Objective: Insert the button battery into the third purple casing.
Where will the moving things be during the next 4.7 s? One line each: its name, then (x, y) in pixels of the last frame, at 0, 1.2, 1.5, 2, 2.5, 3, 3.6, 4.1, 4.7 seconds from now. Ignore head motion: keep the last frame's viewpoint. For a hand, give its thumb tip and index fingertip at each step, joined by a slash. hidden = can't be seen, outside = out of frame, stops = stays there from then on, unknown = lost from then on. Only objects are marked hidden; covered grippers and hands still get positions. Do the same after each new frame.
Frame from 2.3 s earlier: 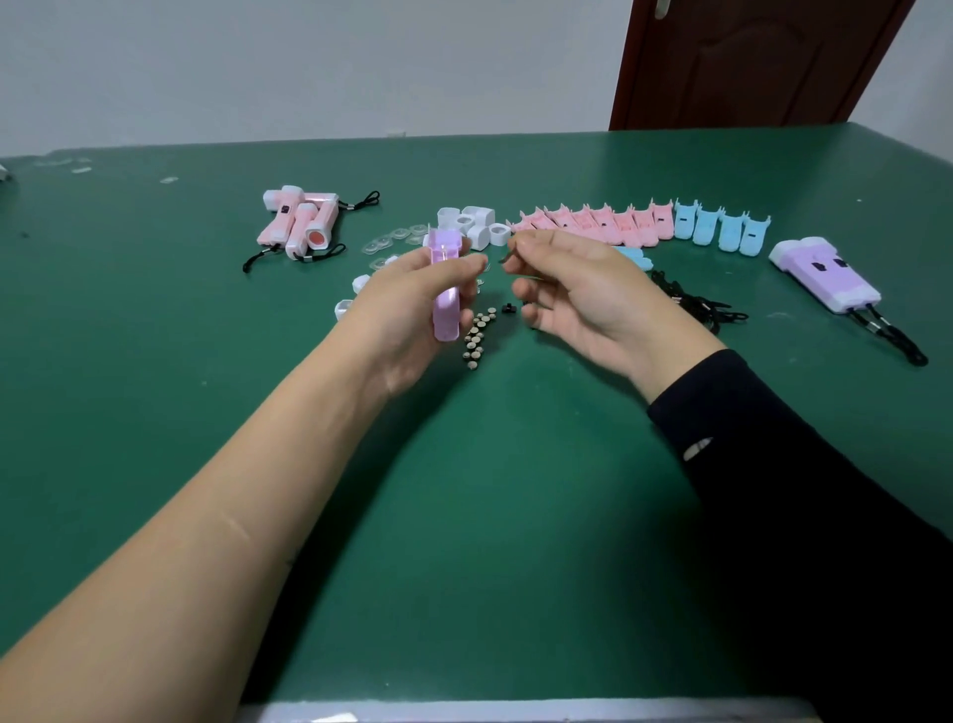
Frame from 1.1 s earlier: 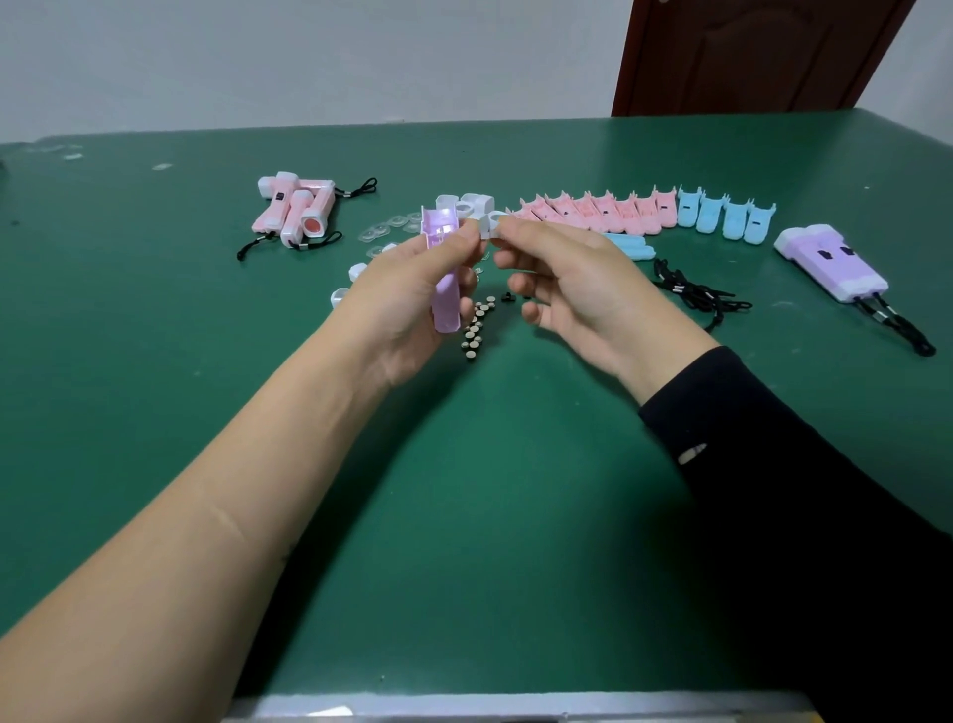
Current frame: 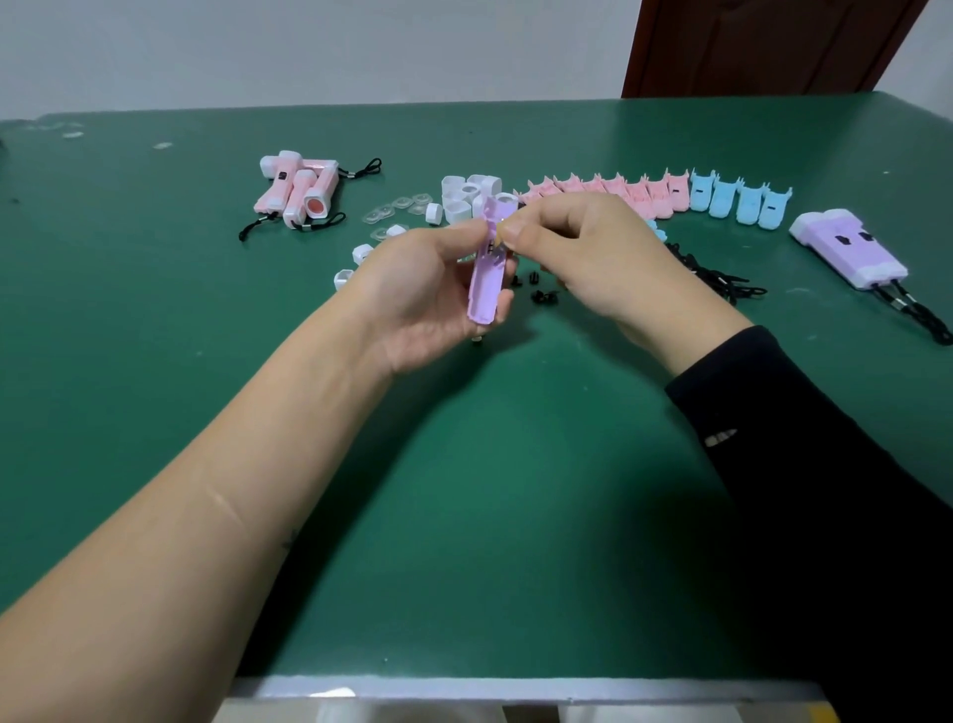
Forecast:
small metal contact clip: (496, 239) (497, 239) (498, 240) (498, 245) (494, 255) (495, 260) hidden hidden hidden
left hand: (495, 234)/(524, 229) (499, 232)/(521, 230) (498, 230)/(517, 236) (497, 250)/(526, 238) (496, 257)/(526, 246) (491, 268)/(526, 253) (518, 240)/(537, 227) (518, 255)/(527, 228) (513, 250)/(522, 218)
right hand: (502, 222)/(499, 253) (501, 217)/(497, 252) (507, 220)/(500, 247) (499, 228)/(499, 240) (494, 238)/(494, 260) (499, 246)/(495, 265) (507, 213)/(515, 195) (503, 230)/(507, 222) (522, 200)/(510, 209)

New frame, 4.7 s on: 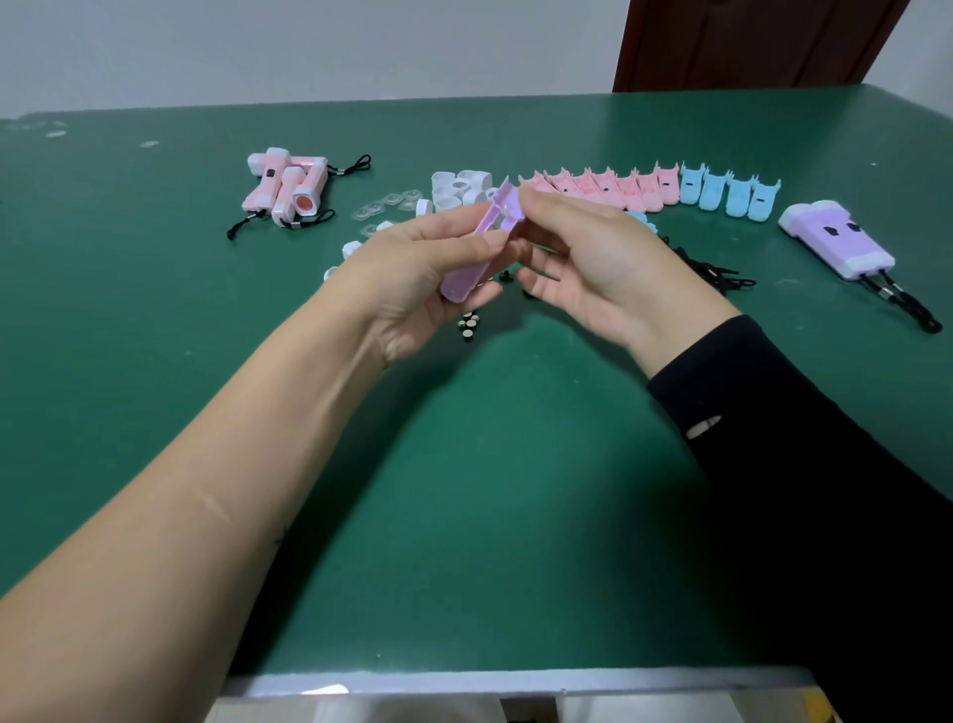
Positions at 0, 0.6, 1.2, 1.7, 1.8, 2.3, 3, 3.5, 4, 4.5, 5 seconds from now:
purple casing half with battery holder: (484, 241) (465, 248) (468, 259) (494, 250) (491, 250) (498, 257) (483, 238) (486, 226) (500, 235) (493, 226) (469, 212)
small metal contact clip: hidden (534, 342) hidden hidden hidden hidden (546, 240) hidden hidden hidden hidden
left hand: (504, 244)/(511, 212) (477, 232)/(491, 226) (479, 246)/(475, 201) (489, 234)/(467, 207) (483, 228)/(461, 203) (483, 246)/(471, 228) (483, 245)/(463, 199) (487, 232)/(490, 219) (496, 241)/(505, 231) (485, 235)/(493, 222) (458, 223)/(459, 192)
right hand: (511, 194)/(499, 203) (514, 224)/(513, 239) (520, 335)/(528, 333) (529, 315)/(544, 320) (532, 312)/(547, 322) (548, 303)/(565, 310) (557, 236)/(544, 235) (541, 197)/(532, 192) (534, 204)/(541, 187) (551, 183)/(550, 171) (507, 204)/(498, 190)

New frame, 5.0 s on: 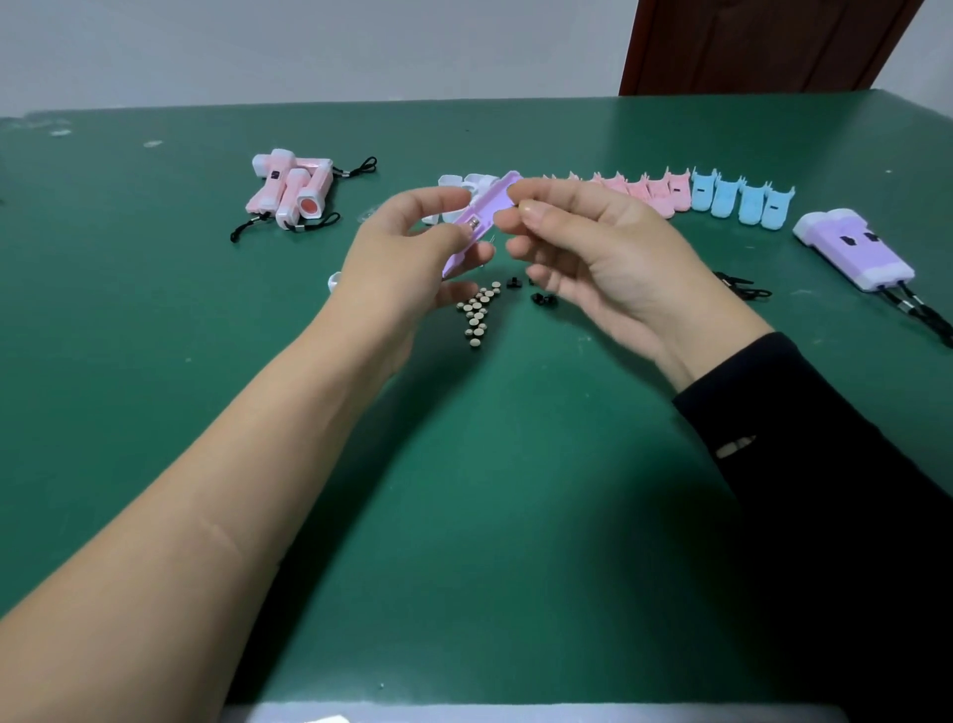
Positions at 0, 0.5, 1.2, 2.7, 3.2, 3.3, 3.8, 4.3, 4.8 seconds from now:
purple casing half with battery holder: (478, 219) (479, 226) (485, 207) (503, 229) (509, 224) (505, 226) (513, 229) (515, 232) (512, 238)
left hand: (467, 230)/(468, 199) (471, 226)/(472, 197) (488, 225)/(507, 213) (490, 256)/(497, 208) (504, 213)/(530, 200) (502, 223)/(529, 202) (515, 224)/(544, 208) (517, 224)/(545, 211) (513, 229)/(550, 215)
right hand: (519, 211)/(510, 197) (504, 232)/(488, 189) (515, 219)/(525, 212) (538, 211)/(530, 199) (533, 207)/(516, 205) (534, 206)/(518, 205) (538, 200)/(528, 199) (540, 207)/(533, 213) (533, 219)/(526, 221)

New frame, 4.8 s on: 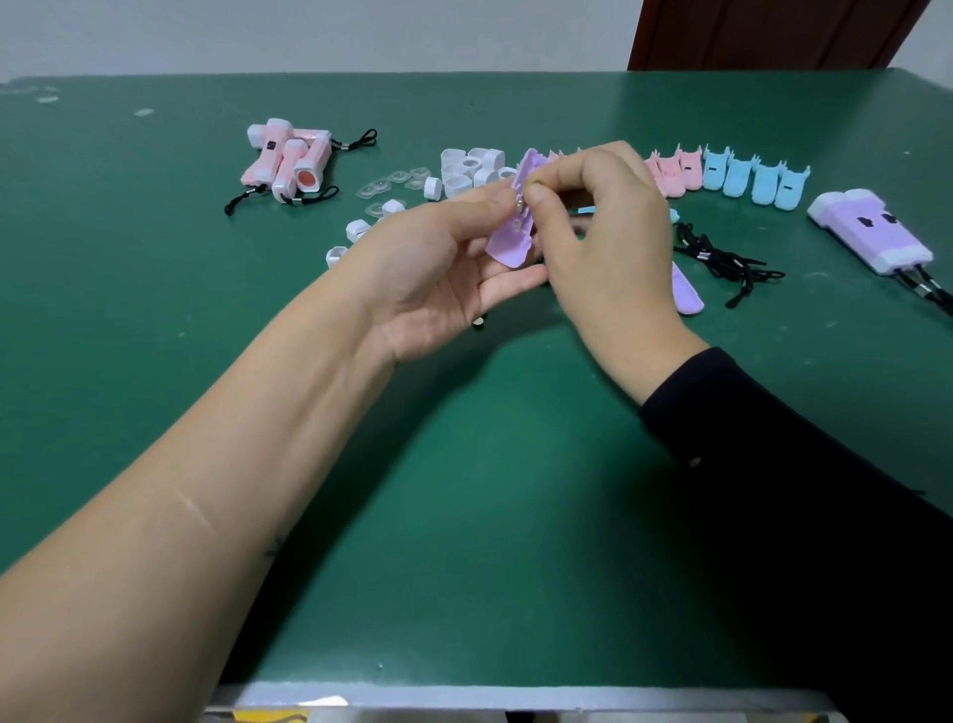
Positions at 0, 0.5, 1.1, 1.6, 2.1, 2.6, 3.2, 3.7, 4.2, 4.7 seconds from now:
purple casing half with battery holder: (518, 210) (511, 210) (506, 218) (505, 221) (504, 220) (501, 207) (499, 215) (493, 203) (484, 205) (483, 208)
small metal contact clip: (520, 195) (517, 194) (514, 206) (510, 210) (507, 209) (500, 201) (501, 209) (489, 202) hidden hidden
left hand: (520, 201)/(559, 186) (510, 194)/(540, 193) (515, 206)/(521, 212) (513, 212)/(520, 214) (509, 212)/(518, 212) (503, 197)/(520, 204) (504, 206)/(530, 210) (486, 164)/(485, 190) (495, 194)/(495, 190) (487, 192)/(490, 197)
right hand: (540, 190)/(533, 193) (535, 186)/(521, 187) (538, 209)/(531, 211) (535, 215)/(525, 217) (533, 211)/(523, 216) (567, 219)/(512, 182) (573, 216)/(513, 189) (496, 221)/(504, 240) (483, 215)/(495, 244) (480, 220)/(485, 249)

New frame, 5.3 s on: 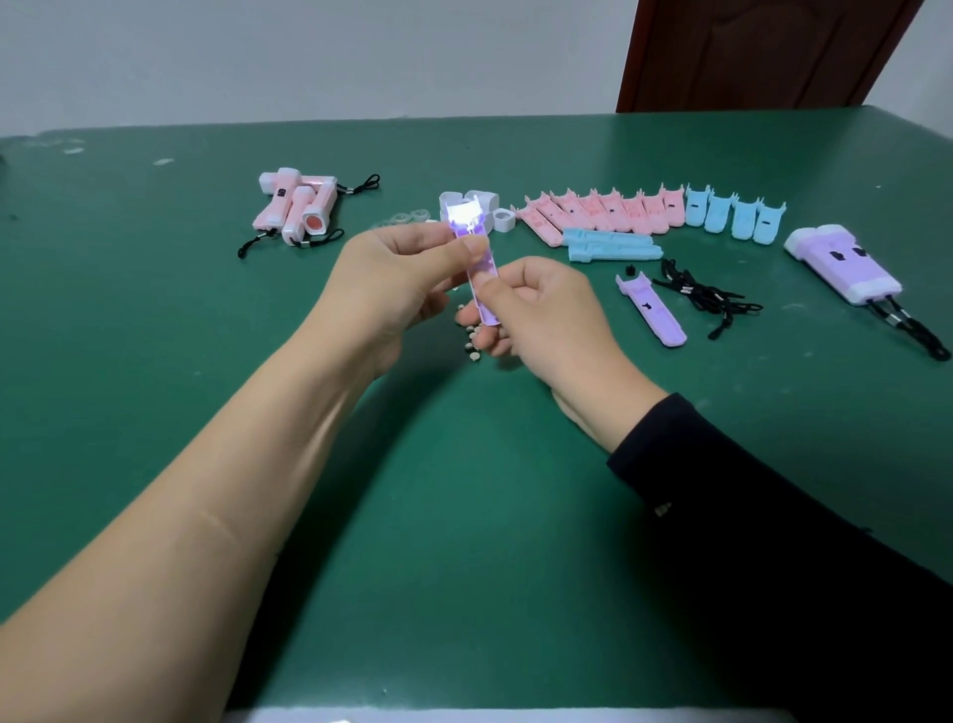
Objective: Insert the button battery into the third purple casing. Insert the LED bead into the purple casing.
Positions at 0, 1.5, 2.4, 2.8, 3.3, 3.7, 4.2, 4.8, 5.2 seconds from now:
purple casing half with battery holder: (476, 261) (478, 251) (499, 244) (501, 246) (502, 248) (503, 250) (501, 268) (511, 246) (508, 251)
purple casing half with switch slot: (651, 310) (510, 242) (512, 236) (514, 242) (512, 243) (512, 245) (511, 259) (519, 230) (513, 240)
left hand: (481, 245)/(481, 247) (489, 223)/(473, 218) (487, 227)/(491, 213) (489, 213)/(466, 205) (493, 216)/(473, 209) (493, 216)/(473, 209) (499, 255)/(497, 212) (499, 252)/(480, 221) (484, 263)/(482, 233)
right hand: (472, 270)/(474, 292) (507, 238)/(498, 209) (520, 234)/(508, 206) (517, 233)/(503, 207) (512, 228)/(500, 206) (510, 232)/(501, 207) (509, 248)/(492, 232) (536, 226)/(529, 224) (527, 235)/(526, 225)

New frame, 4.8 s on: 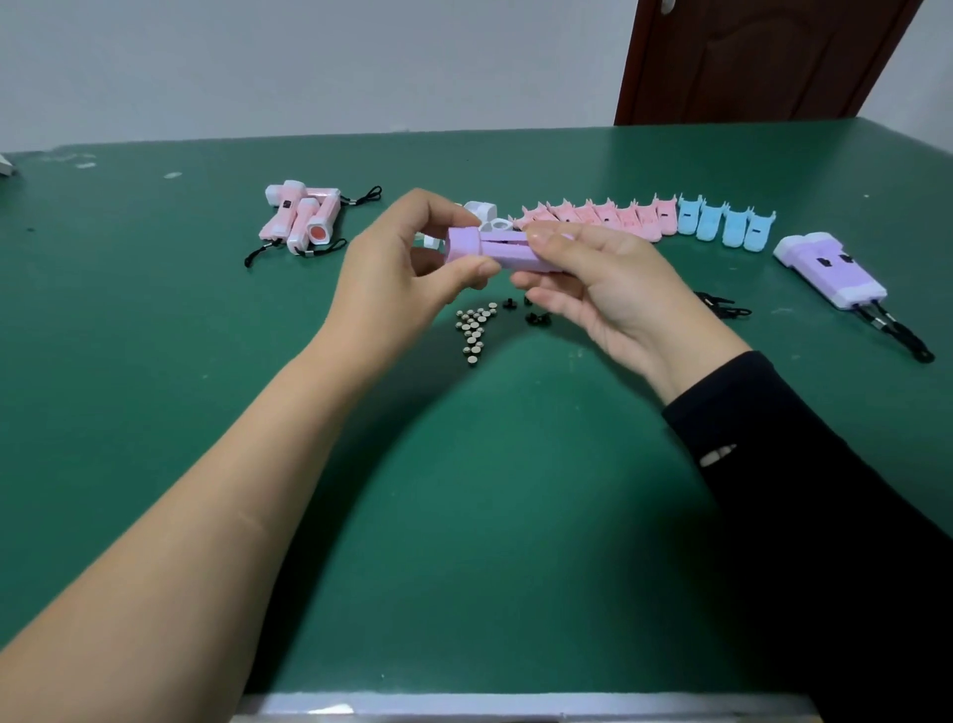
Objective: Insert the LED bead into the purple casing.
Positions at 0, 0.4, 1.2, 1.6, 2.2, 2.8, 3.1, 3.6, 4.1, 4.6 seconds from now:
purple casing half with battery holder: (505, 253) (503, 258) (496, 264) (500, 260) (470, 255) (478, 262) (493, 261) (501, 268) stops
purple casing half with switch slot: (508, 237) (504, 245) (495, 254) (498, 249) (466, 245) (474, 252) (488, 249) (495, 255) (497, 260) (500, 262)
black wrist lanyard: hidden hidden hidden hidden (658, 287) (662, 232) (624, 226) (559, 234) (560, 244) (559, 251)
left hand: (494, 259)/(475, 230) (480, 270)/(478, 242) (484, 259)/(490, 278) (490, 261)/(490, 272) (456, 257)/(452, 273) (469, 263)/(464, 283) (482, 260)/(477, 290) (489, 261)/(476, 296) (493, 266)/(481, 293) (496, 268)/(484, 293)
right hand: (529, 235)/(522, 233) (520, 243)/(520, 234) (503, 267)/(517, 224) (509, 266)/(529, 227) (671, 277)/(661, 271) (657, 208)/(654, 209) (622, 215)/(609, 214) (569, 240)/(553, 228) (573, 245)/(556, 238) (576, 248)/(552, 244)

